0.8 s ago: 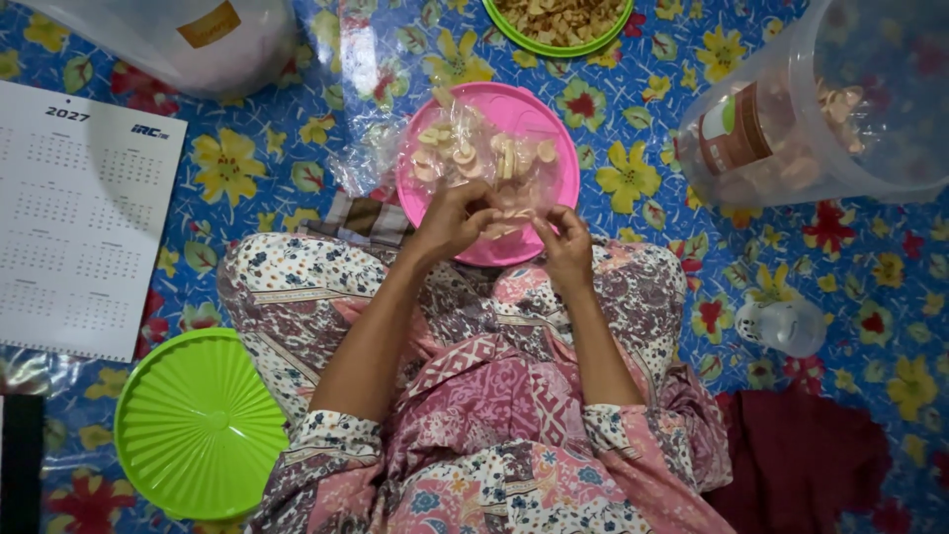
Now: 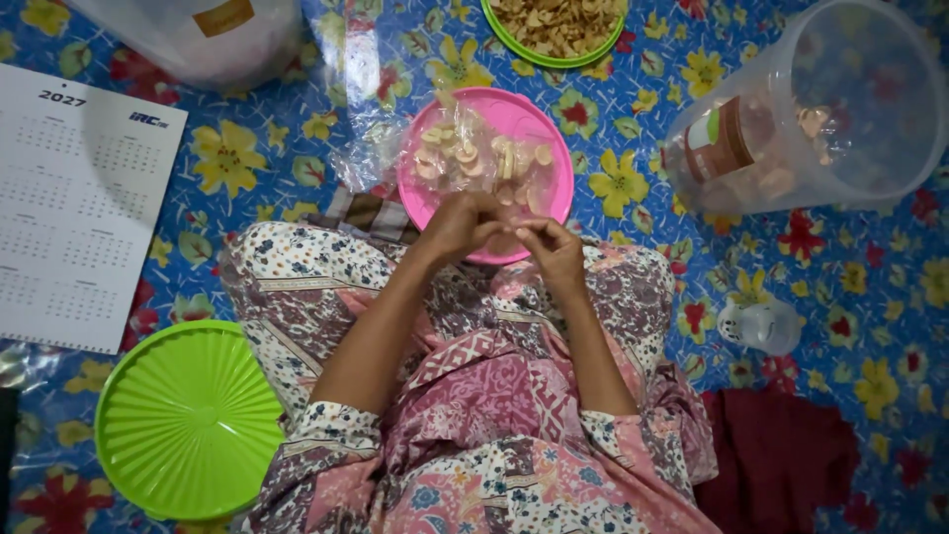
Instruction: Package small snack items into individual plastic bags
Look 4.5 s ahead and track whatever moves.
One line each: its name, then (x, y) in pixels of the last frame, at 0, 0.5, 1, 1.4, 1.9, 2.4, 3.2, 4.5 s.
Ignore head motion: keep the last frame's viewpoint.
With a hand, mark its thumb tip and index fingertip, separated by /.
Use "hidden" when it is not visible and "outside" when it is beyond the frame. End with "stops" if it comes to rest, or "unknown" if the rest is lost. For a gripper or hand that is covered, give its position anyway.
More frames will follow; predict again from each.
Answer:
left hand: (508, 237)/(508, 230) (515, 229)/(515, 220) (509, 229)/(508, 220) (507, 227)/(507, 219) (500, 216)/(497, 212) (507, 233)/(504, 227) (500, 215)/(493, 218) (506, 208)/(493, 218)

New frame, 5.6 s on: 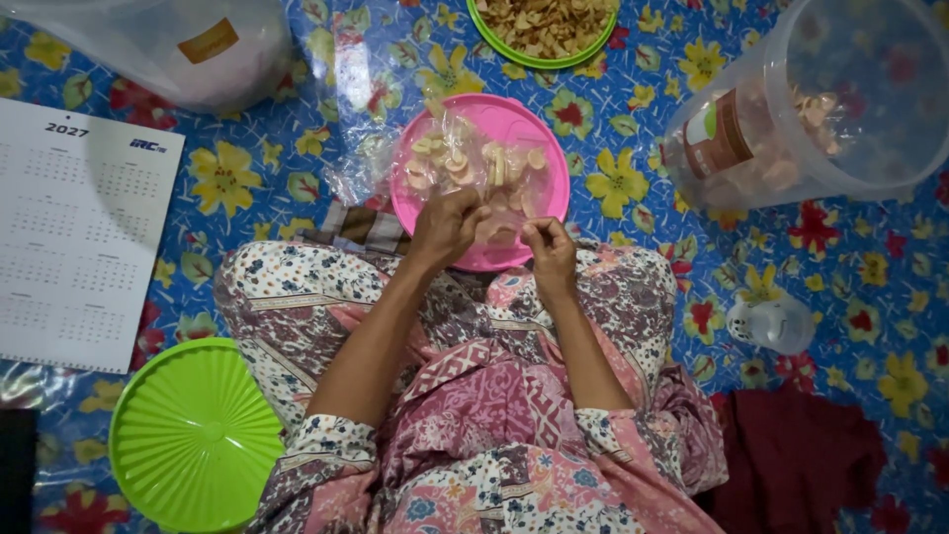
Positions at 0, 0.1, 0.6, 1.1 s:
small clear plastic snack bag: (501, 230) (501, 229) (622, 176) (854, 126)
left hand: (489, 212)/(481, 218) (486, 210)/(480, 218) (487, 197)/(488, 189) (483, 207)/(491, 204)
right hand: (525, 225)/(524, 225) (524, 225)/(523, 224) (668, 177)/(669, 178) (895, 112)/outside

